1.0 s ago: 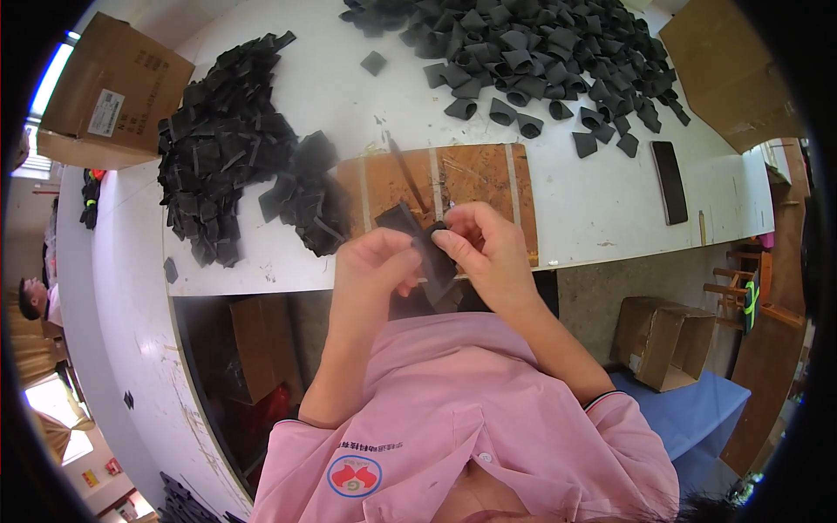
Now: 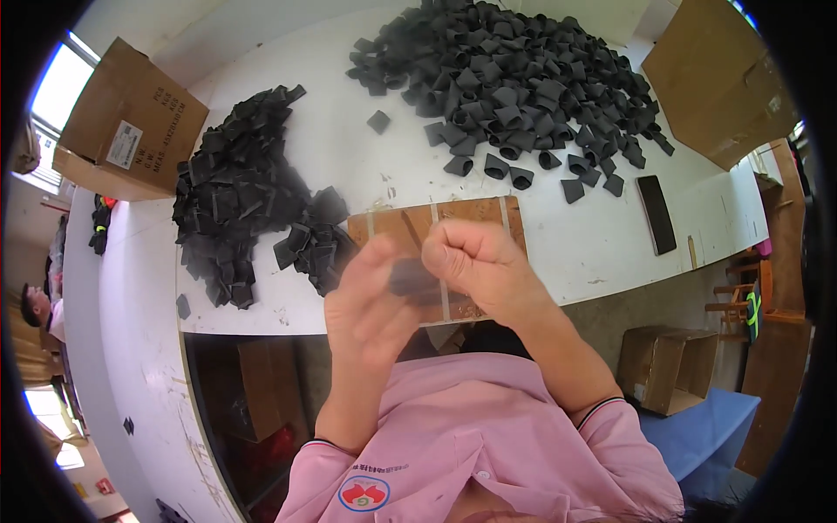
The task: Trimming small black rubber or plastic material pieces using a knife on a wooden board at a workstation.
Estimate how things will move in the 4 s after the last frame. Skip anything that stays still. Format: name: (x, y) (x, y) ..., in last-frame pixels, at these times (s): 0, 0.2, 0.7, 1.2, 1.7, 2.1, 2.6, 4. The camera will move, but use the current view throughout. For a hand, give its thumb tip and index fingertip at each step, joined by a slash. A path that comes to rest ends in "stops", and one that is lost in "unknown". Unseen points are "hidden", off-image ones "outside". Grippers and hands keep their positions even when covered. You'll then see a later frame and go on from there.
small black sleeve piece: (413, 251) (404, 234) (388, 227) (388, 231) hidden hidden hidden hidden
small black sleeve piece: (409, 277) (409, 277) (409, 277) (409, 277) (409, 279) (435, 281) (427, 279) (399, 233)
left hand: (382, 268)/(385, 249) (365, 222)/(378, 203) (365, 219)/(370, 207) (362, 230)/(364, 214) (391, 273)/(381, 260) (405, 277)/(405, 275) (431, 290)/(428, 288) (383, 217)/(384, 207)
right hand: (425, 248)/(425, 270) (403, 198)/(406, 231) (397, 251)/(413, 211) (428, 240)/(429, 232) (447, 247)/(450, 254) (435, 298)/(448, 293) (437, 300)/(446, 286) (400, 253)/(418, 216)

